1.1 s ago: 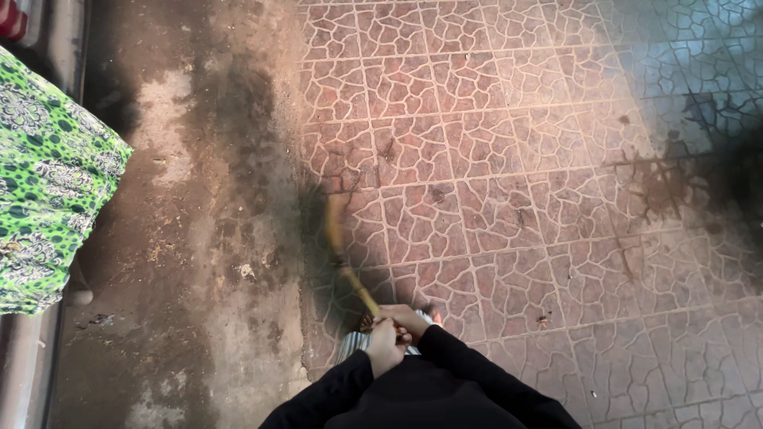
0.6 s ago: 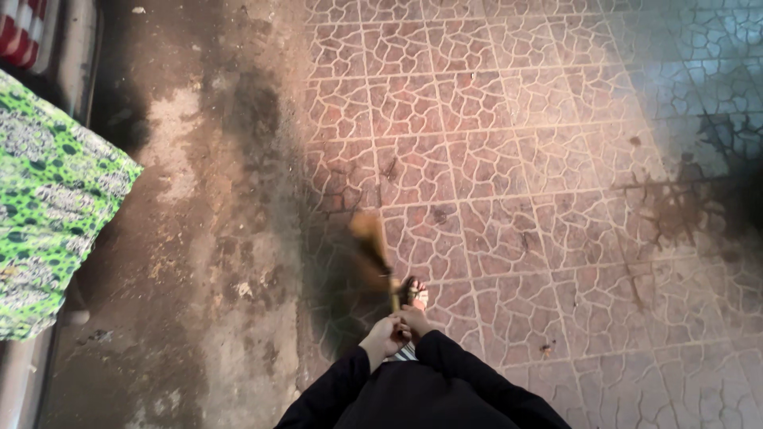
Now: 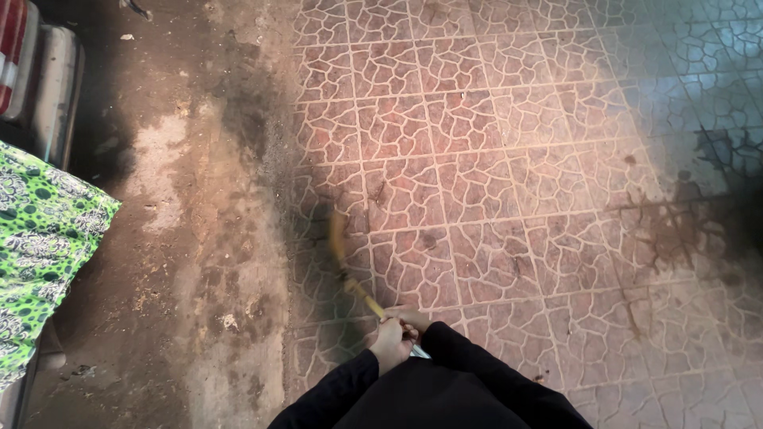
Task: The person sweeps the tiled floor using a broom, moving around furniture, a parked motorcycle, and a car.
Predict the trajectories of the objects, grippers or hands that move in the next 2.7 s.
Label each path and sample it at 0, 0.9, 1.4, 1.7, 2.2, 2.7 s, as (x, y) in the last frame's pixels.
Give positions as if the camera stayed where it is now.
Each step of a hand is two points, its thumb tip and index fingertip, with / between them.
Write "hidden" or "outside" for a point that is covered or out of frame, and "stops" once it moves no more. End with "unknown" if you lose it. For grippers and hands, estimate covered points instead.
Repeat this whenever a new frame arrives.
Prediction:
straw broom with wooden handle: (347, 275) (398, 262) (446, 263) (440, 257) (274, 253) (390, 202)
left hand: (402, 321)/(402, 318) (428, 308)/(428, 305) (461, 301)/(462, 294) (427, 292)/(424, 291) (343, 264)/(342, 262) (350, 240)/(348, 240)
right hand: (380, 317)/(380, 320) (412, 298)/(415, 306) (445, 292)/(438, 293) (417, 288)/(417, 293) (327, 273)/(324, 274) (352, 242)/(357, 247)

